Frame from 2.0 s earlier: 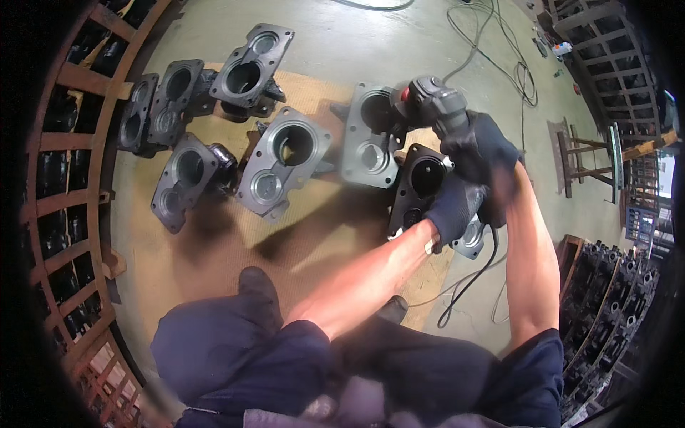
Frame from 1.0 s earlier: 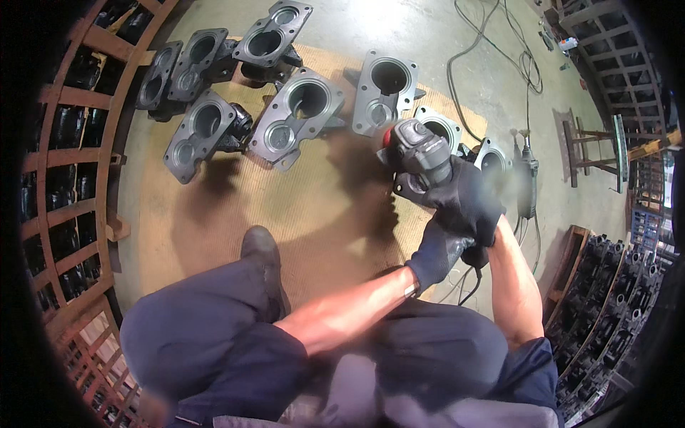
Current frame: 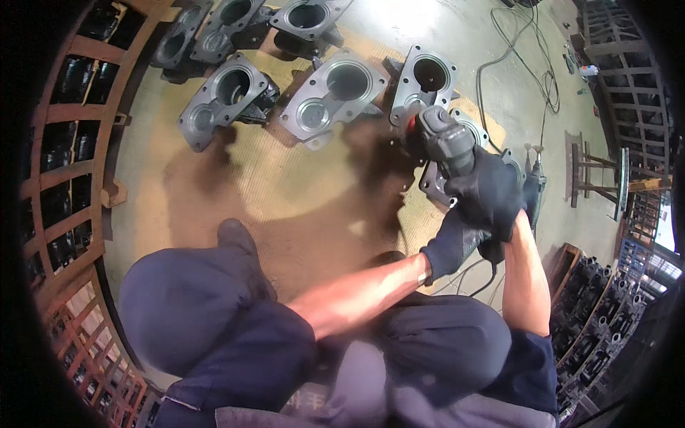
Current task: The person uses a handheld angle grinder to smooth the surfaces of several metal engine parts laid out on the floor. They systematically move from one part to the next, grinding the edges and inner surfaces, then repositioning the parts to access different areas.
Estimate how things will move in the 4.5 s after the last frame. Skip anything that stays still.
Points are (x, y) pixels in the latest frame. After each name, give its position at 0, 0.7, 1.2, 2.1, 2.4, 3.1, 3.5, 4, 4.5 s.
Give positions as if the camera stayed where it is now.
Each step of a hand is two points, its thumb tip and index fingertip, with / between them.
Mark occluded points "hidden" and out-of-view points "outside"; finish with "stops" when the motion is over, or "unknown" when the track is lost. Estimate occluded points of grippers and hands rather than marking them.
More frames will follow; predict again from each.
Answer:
grey and black corded angle grinder: (461, 165) (448, 167) (460, 124) (477, 162) (446, 157) (408, 157) (405, 156) (400, 161) (390, 160)
left hand: (493, 219)/(495, 205) (483, 232)/(485, 214) (492, 182)/(492, 170) (499, 231)/(505, 216) (482, 224)/(481, 205) (466, 214)/(459, 193) (464, 211)/(459, 191) (450, 201)/(454, 180) (435, 190)/(443, 174)
right hand: (452, 192)/(455, 171) (434, 185)/(442, 162) (444, 136)/(448, 119) (472, 181)/(476, 162) (433, 185)/(439, 149) (392, 185)/(405, 152) (391, 182)/(400, 148) (377, 182)/(393, 149) (372, 183)/(380, 145)

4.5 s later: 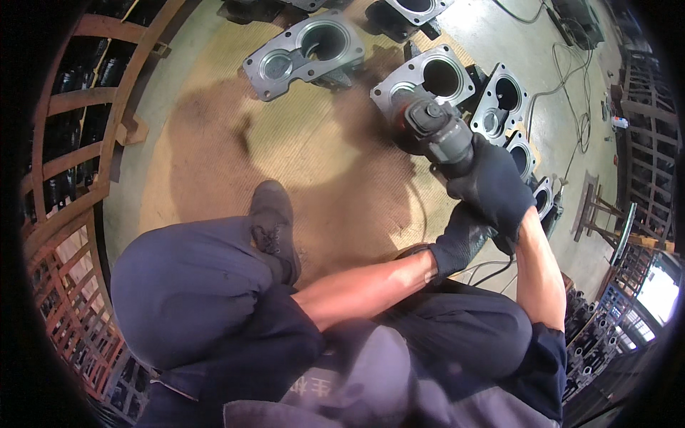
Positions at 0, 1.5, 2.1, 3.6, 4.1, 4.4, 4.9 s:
grey and black corded angle grinder: (457, 160) (463, 110) (469, 105) (455, 117) (467, 107) (443, 143) (461, 169)
left hand: (486, 198)/(492, 185) (496, 173)/(502, 161) (504, 176)/(510, 167) (501, 177)/(507, 165) (495, 179)/(498, 170) (494, 198)/(494, 181) (492, 213)/(496, 200)
right hand: (449, 181)/(458, 146) (450, 130)/(459, 107) (461, 126)/(466, 102) (446, 136)/(452, 110) (459, 127)/(465, 108) (440, 161)/(447, 133) (459, 187)/(462, 152)

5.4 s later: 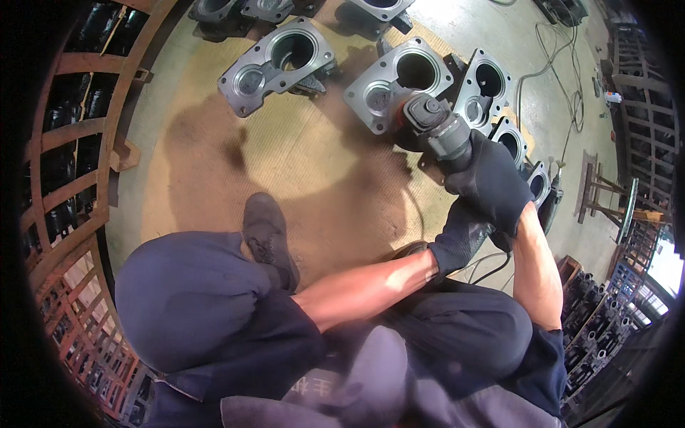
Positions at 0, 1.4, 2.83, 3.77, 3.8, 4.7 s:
grey and black corded angle grinder: (456, 157) (432, 154) (440, 157) (465, 167) (471, 162) (466, 83)
left hand: (495, 207)/(497, 188) (475, 197)/(483, 175) (481, 203)/(485, 186) (483, 211)/(491, 199) (486, 206)/(495, 195) (511, 142)/(507, 136)
right hand: (454, 179)/(460, 149) (429, 173)/(436, 141) (437, 178)/(444, 142) (458, 185)/(473, 153) (461, 182)/(476, 153) (462, 102)/(457, 83)

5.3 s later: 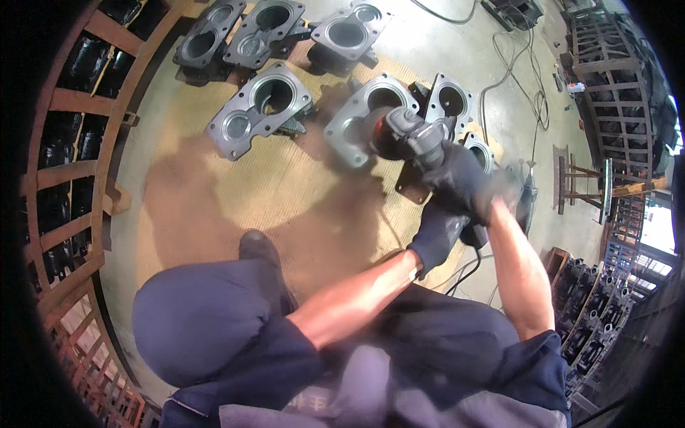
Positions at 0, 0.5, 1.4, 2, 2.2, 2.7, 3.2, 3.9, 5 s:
grey and black corded angle grinder: (431, 159) (456, 140) (450, 151) (432, 174) (435, 174) (415, 180) (419, 182) (408, 188) (414, 112)
left hand: (465, 210)/(465, 198) (489, 193)/(483, 185) (475, 199)/(481, 192) (464, 217)/(468, 203) (469, 215)/(471, 201) (469, 221)/(465, 207) (468, 220)/(466, 204) (453, 226)/(455, 217) (458, 161)/(458, 159)
right hand: (425, 181)/(425, 159) (450, 160)/(449, 142) (442, 175)/(436, 152) (427, 201)/(434, 171) (427, 198)/(435, 170) (412, 202)/(413, 166) (416, 202)/(418, 167) (414, 203)/(416, 171) (412, 129)/(407, 113)

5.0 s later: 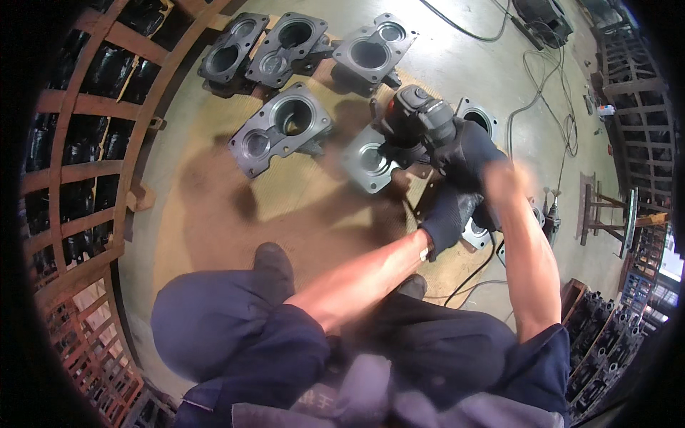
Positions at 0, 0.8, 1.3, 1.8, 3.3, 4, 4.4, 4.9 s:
grey and black corded angle grinder: (443, 138) (444, 44) (419, 20) (465, 31) (468, 76) (468, 80) (472, 59) (469, 55)
left hand: (483, 192)/(485, 190) (492, 149)/(496, 134) (469, 130)/(482, 117) (499, 126)/(487, 118) (512, 128)/(510, 135) (518, 134)/(514, 143) (517, 113)/(510, 121) (518, 105)/(512, 121)
right hand: (439, 156)/(436, 138) (430, 96)/(421, 70) (407, 60)/(393, 46) (455, 55)/(445, 38) (454, 86)/(457, 81) (458, 91)/(461, 85) (466, 79)/(462, 72) (464, 76)/(461, 66)

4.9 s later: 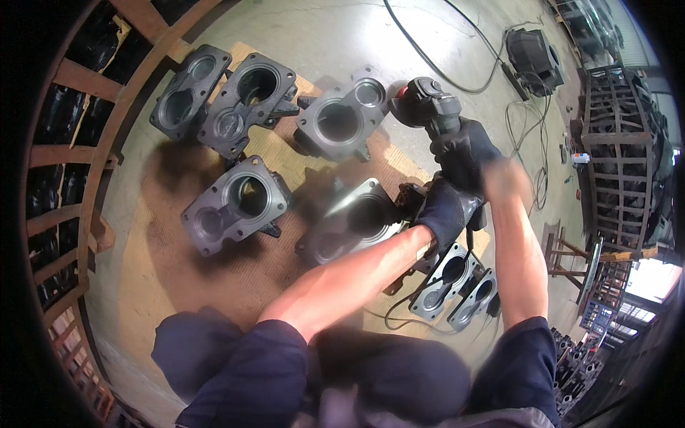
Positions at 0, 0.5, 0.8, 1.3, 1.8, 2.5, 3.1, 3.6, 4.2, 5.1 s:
grey and black corded angle grinder: (447, 128) (445, 136) (419, 168) (416, 179) (415, 184) (420, 175) (383, 160) (411, 97) (358, 151) (441, 154)
left hand: (490, 192)/(480, 206) (485, 200)/(483, 211) (474, 222)/(473, 228) (468, 232)/(469, 216) (469, 249)/(471, 233) (467, 239)/(471, 231) (452, 223)/(450, 208) (459, 153)/(453, 153) (430, 215)/(432, 206) (479, 219)/(476, 220)
right hand: (437, 154)/(435, 139) (434, 161)/(432, 147) (410, 194)/(407, 170) (413, 204)/(411, 181) (401, 211)/(408, 183) (405, 208)/(411, 179) (372, 181)/(381, 164) (397, 105)/(401, 113) (364, 170)/(364, 148) (433, 178)/(432, 158)

